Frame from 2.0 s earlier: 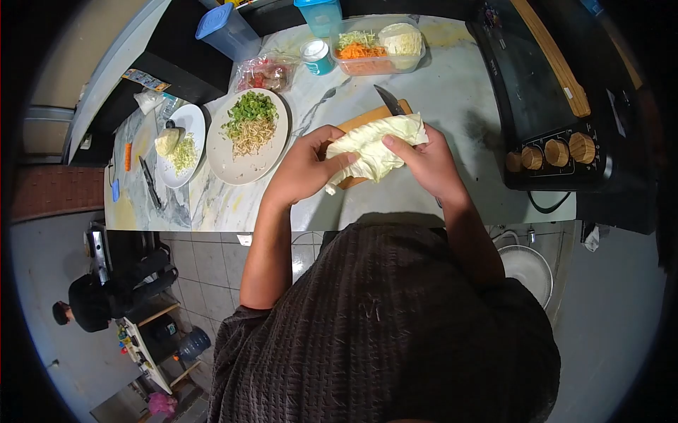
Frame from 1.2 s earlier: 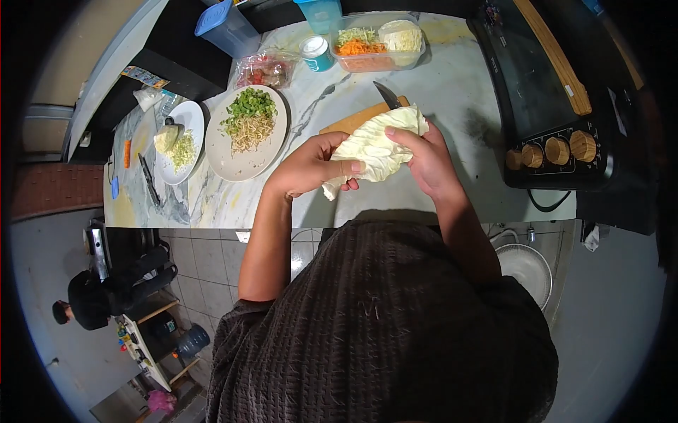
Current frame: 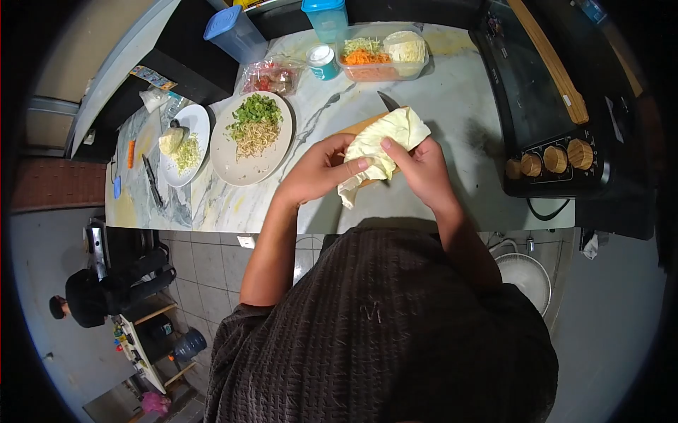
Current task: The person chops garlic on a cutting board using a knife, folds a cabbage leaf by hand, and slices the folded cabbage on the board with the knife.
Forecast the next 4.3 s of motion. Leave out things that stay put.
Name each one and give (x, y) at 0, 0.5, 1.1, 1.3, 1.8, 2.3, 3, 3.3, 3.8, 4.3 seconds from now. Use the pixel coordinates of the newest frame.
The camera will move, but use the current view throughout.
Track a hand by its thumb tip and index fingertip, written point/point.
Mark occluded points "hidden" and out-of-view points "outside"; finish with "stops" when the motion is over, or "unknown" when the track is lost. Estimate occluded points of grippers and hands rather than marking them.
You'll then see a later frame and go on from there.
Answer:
pale green cabbage leaf: (381, 149) (379, 148) (384, 139) (385, 145) (385, 133) (392, 135) (389, 137) (385, 145) (379, 147) (373, 154)
left hand: (368, 163)/(369, 149) (363, 152)/(363, 142) (353, 153)/(358, 136) (361, 161)/(367, 143) (361, 160)/(368, 143) (374, 156)/(374, 138) (372, 157)/(366, 135) (369, 164)/(368, 135) (368, 161)/(360, 144) (373, 174)/(368, 162)
right hand: (383, 146)/(382, 134) (389, 142)/(385, 128) (387, 145)/(383, 133) (387, 140)/(388, 134) (388, 139)/(388, 130) (403, 131)/(401, 123) (407, 135)/(395, 128) (410, 133)/(395, 130) (392, 142)/(378, 133) (385, 150)/(375, 141)

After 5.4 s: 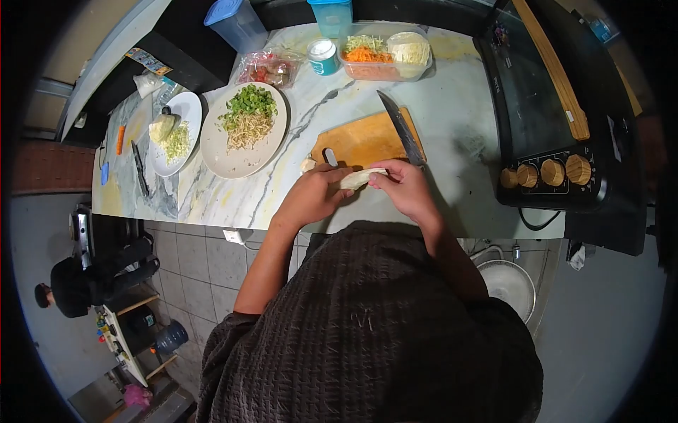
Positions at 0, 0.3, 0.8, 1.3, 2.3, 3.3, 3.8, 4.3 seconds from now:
pale green cabbage leaf: (355, 179) (365, 166) (365, 149) (360, 148) (353, 151) stops
large steel kitchen knife: (405, 132) (405, 132) (409, 138) (412, 138) (415, 136) (418, 136) (411, 135) (405, 139)
left hand: (349, 194)/(352, 172) (351, 184)/(358, 159) (362, 164)/(369, 142) (375, 156)/(372, 143) (385, 151)/(381, 145) (382, 147)/(382, 142) stops
right hand: (371, 177)/(370, 167) (375, 165)/(376, 154) (422, 174)/(433, 169) (416, 185)/(429, 180) (419, 182)/(428, 178) (420, 178)/(424, 183) (415, 175)/(419, 187) (406, 180)/(412, 192)

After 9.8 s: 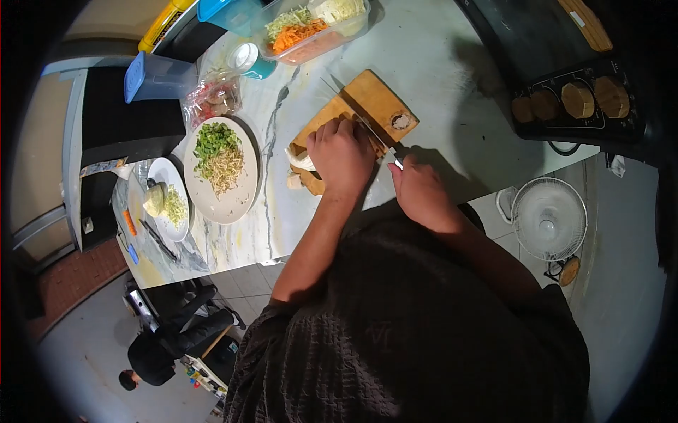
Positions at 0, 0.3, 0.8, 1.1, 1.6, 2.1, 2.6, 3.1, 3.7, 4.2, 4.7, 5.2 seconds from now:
right hand: (391, 166)/(408, 171) (388, 164)/(405, 169) (401, 163)/(417, 167) (401, 162)/(416, 166) (401, 162)/(415, 165) (401, 162)/(415, 166) (403, 159)/(418, 162) (400, 159)/(413, 166) (390, 166)/(405, 170) (387, 168)/(402, 172) (387, 167)/(403, 170) (396, 167)/(412, 171)

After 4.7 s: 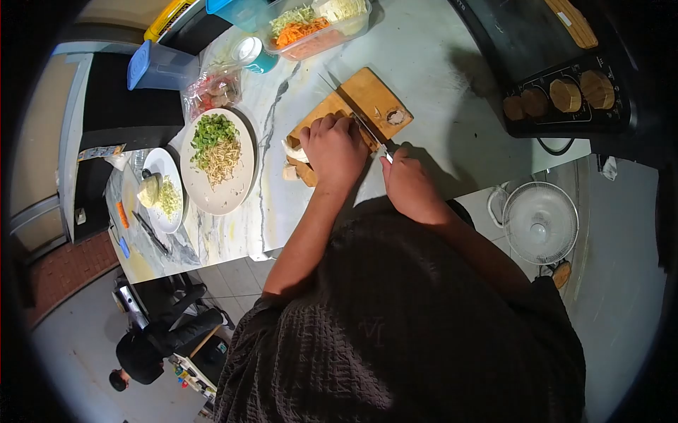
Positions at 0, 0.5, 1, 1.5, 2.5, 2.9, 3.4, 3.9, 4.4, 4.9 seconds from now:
large steel kitchen knife: (363, 124) (372, 125) (376, 115) (365, 124) (364, 124) (364, 124) (371, 123) (374, 120) (367, 126) (364, 126)
right hand: (381, 160)/(397, 164) (390, 160)/(406, 165) (394, 152)/(409, 157) (384, 157)/(400, 160) (384, 157)/(399, 161) (383, 155)/(399, 161) (390, 156)/(405, 159) (392, 154)/(406, 160) (385, 159)/(401, 163) (383, 161)/(398, 164)

